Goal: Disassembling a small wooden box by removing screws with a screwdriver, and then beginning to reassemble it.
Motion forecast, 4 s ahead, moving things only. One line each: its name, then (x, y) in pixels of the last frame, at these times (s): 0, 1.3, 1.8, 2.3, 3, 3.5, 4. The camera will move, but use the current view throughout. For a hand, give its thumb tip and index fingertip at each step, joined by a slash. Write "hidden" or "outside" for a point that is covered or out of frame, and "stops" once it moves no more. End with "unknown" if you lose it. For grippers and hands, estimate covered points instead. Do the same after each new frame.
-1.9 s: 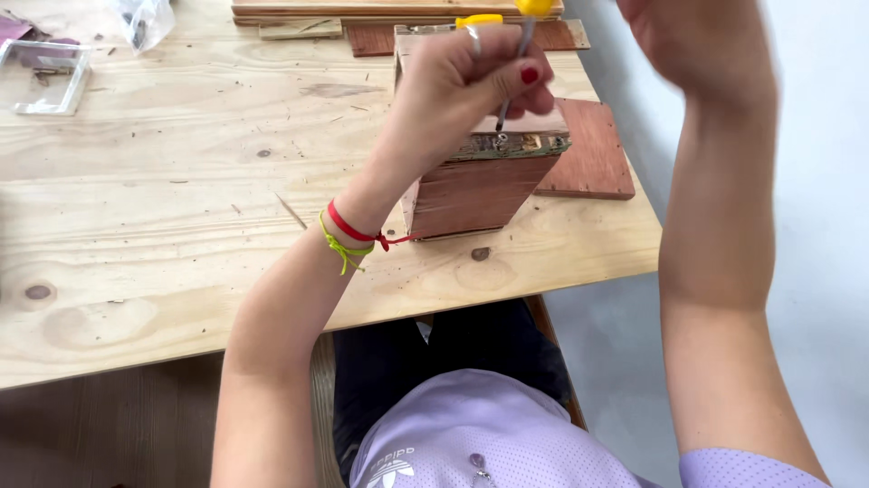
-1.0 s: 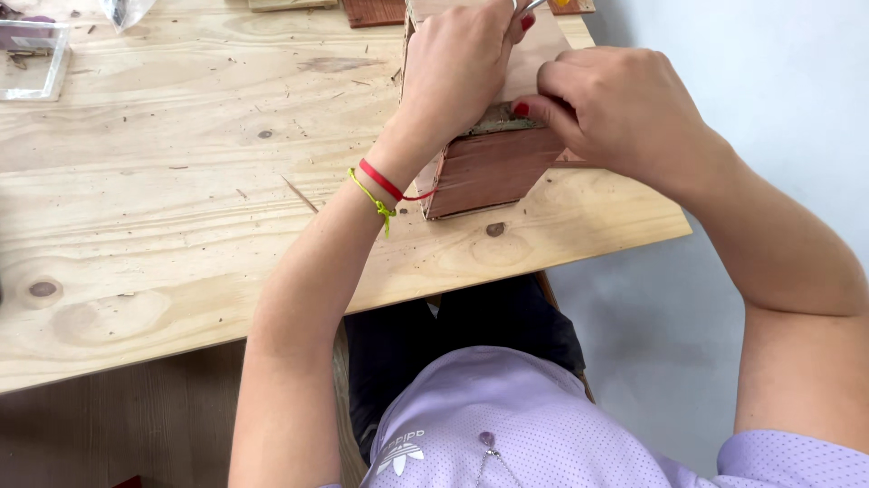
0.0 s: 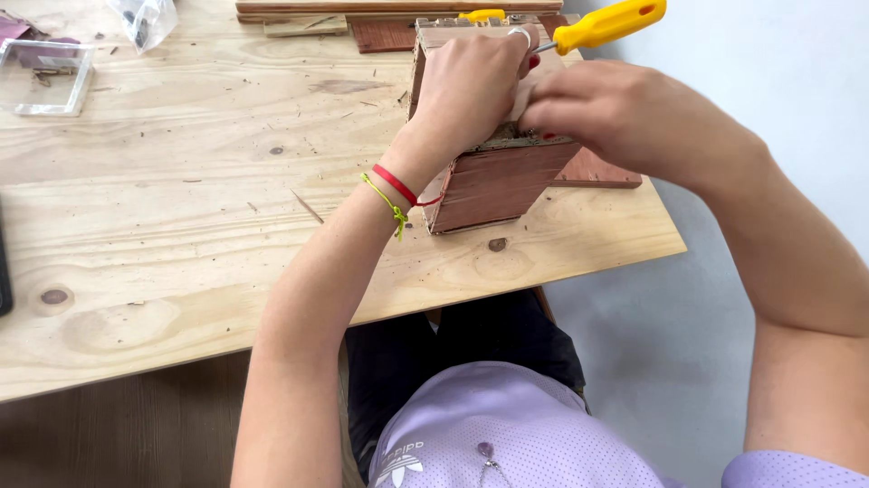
large yellow screwdriver: (558, 43) hidden hidden (561, 68) (555, 69) (571, 62) (544, 67)
small wooden box: (494, 138) (494, 138) (494, 138) (505, 144) (506, 127) (512, 126) (514, 105)
right hand: (554, 122)/(541, 123) (549, 118)/(538, 125) (545, 135)/(533, 123) (549, 120)/(545, 128) (564, 105)/(561, 130) (568, 109)/(568, 114) (572, 64)/(572, 54)

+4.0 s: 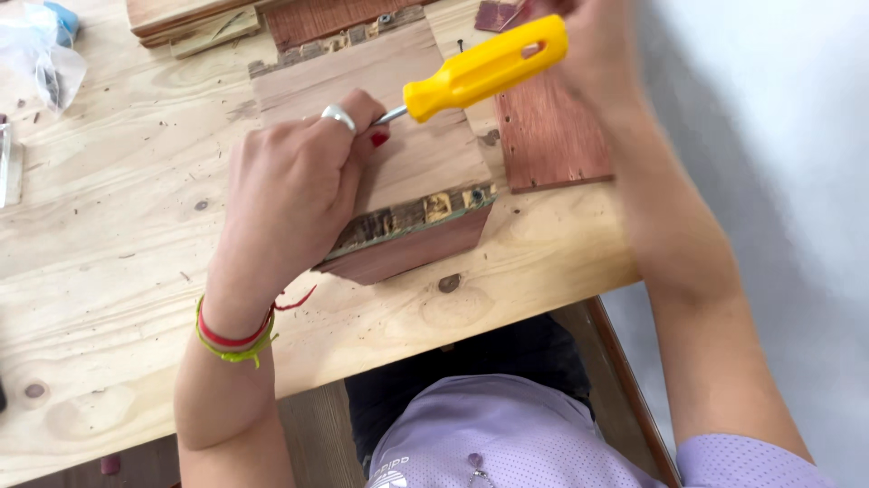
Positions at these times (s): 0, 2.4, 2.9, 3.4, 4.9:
large yellow screwdriver: (410, 106) (498, 142) (498, 147) (517, 124) (531, 110)
small wooden box: (383, 165) (322, 314) stops
left hand: (369, 135)/(368, 134) (488, 183)/(519, 174) (493, 186)/(495, 207) (505, 166)/(532, 177) (513, 147)/(547, 142)

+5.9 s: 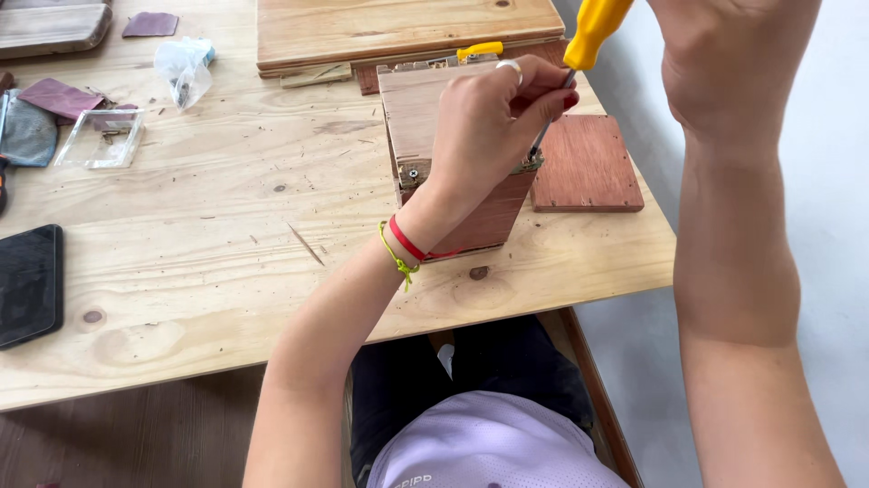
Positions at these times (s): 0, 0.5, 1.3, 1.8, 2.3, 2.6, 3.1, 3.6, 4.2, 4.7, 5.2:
large yellow screwdriver: (574, 68) (571, 67) (583, 68) (579, 60) (574, 70) (544, 65) (490, 86) stops
small metal screw: (531, 159) (531, 159) (531, 159) (531, 159) (531, 159) (531, 159) (512, 159) (509, 163) (499, 172) hidden hidden
left hand: (571, 98)/(571, 89) (576, 104)/(563, 95) (563, 110)/(575, 106) (553, 119)/(567, 134) (562, 126)/(579, 123) (555, 117)/(538, 115) (466, 115)/(463, 134) (470, 110)/(463, 133) stops
right hand: (779, 11)/(813, 43) (816, 53)/(844, 78) (778, 81)/(791, 93) unknown

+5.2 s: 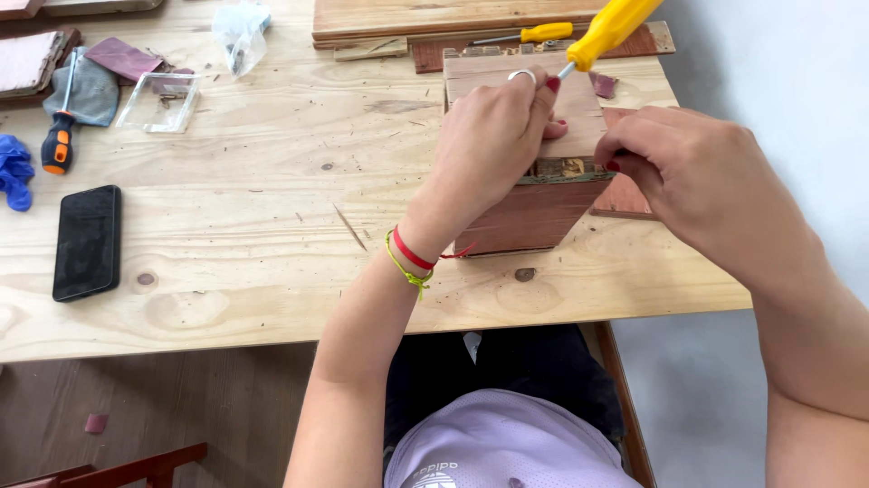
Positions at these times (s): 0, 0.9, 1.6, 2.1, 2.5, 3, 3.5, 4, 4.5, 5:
large yellow screwdriver: (574, 64) (579, 77) (581, 75) (577, 75) (583, 58) (545, 94) (480, 93) (478, 108) stops
small wooden box: (524, 157) (536, 149) (535, 153) (533, 151) (538, 144) (496, 172) stops
left hand: (553, 87)/(539, 112) (551, 96)/(538, 118) (557, 99)/(539, 120) (543, 102)/(537, 121) (547, 79)/(547, 113) (525, 121)/(535, 141) (475, 129)/(479, 151) (463, 144)/(473, 166) (480, 148)/(462, 160) (494, 157)/(472, 157)
right hand: (623, 157)/(609, 160) (625, 155)/(647, 141) (618, 151)/(663, 134) (680, 25)/(718, 9) (580, 77)/(582, 68) outside outside outside (473, 19)/outside (503, 16)/outside

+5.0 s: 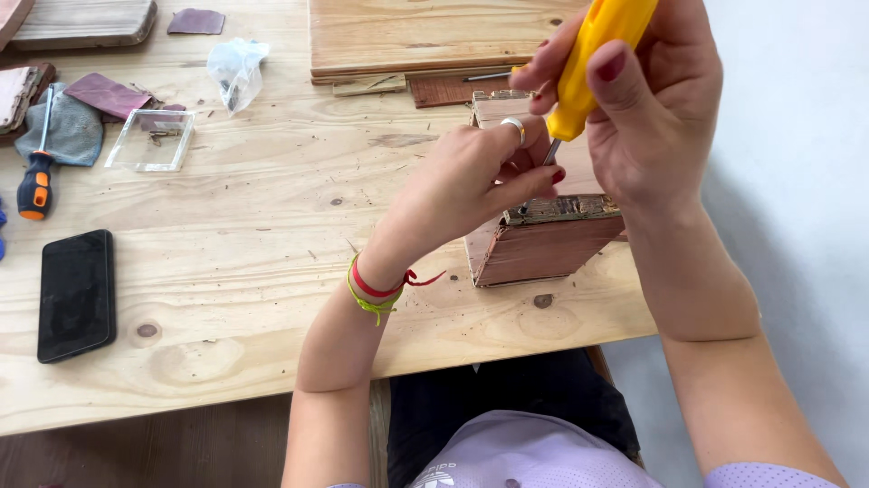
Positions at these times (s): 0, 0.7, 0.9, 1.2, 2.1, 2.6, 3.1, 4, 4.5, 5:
large yellow screwdriver: (559, 136) (542, 126) (548, 127) (542, 149) (545, 136) (538, 135) (537, 139) (540, 150) (558, 148) (549, 132)
left hand: (558, 178)/(535, 179) (546, 151)/(540, 170) (543, 153)/(539, 172) (548, 171)/(506, 176) (547, 183)/(543, 198) (535, 167)/(544, 187) (546, 188)/(526, 183) (544, 181)/(501, 186) (543, 183)/(544, 191) (557, 185)/(514, 171)
right hand: (610, 50)/(613, 1) (561, 87)/outside (542, 132)/(649, 15) (573, 108)/(595, 48) (556, 124)/(571, 29) (569, 108)/(573, 37) (551, 116)/(552, 63) (533, 160)/(555, 98) (555, 152)/(567, 81) (591, 112)/(564, 48)

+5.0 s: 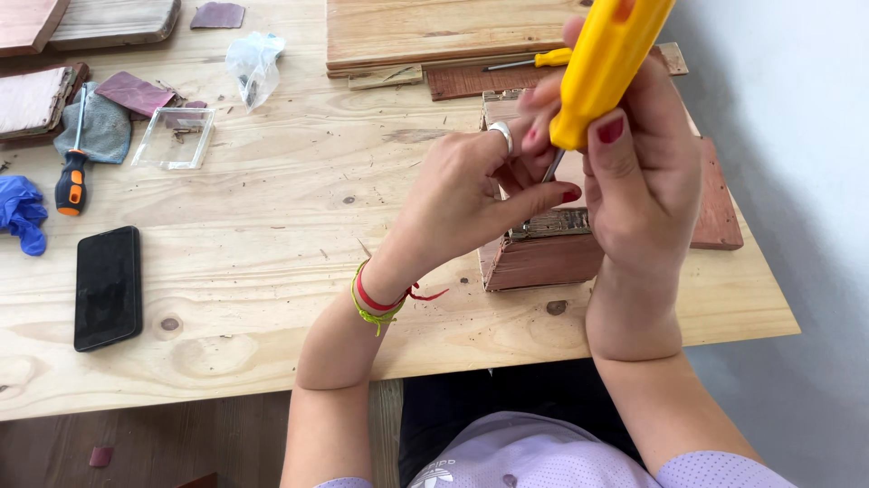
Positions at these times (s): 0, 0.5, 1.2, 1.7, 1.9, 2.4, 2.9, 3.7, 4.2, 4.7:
large yellow screwdriver: (563, 144) (550, 151) (543, 137) (562, 135) (576, 131) (479, 55) (559, 49) (554, 48) (560, 52) (535, 44)
small wooden box: (553, 201) (553, 201) (553, 201) (553, 201) (553, 201) (553, 201) (553, 193) (572, 189) (575, 186) (587, 181)
left hand: (574, 197)/(528, 181) (547, 187)/(558, 204) (553, 181)/(566, 200) (549, 176)/(552, 178) (556, 182)/(545, 182) (504, 109)/(507, 120) (528, 98)/(529, 110) (528, 90)/(540, 111) (535, 92)/(541, 120) (512, 87)/(521, 110)
right hand: (606, 130)/(582, 52) (584, 118)/(540, 76) (573, 116)/(557, 68) (587, 119)/(553, 59) (622, 113)/(578, 40) (550, 165)/(559, 150) (532, 185)/(521, 198) (517, 213)/(515, 196) (597, 165)/(609, 130) (599, 122)/(599, 114)

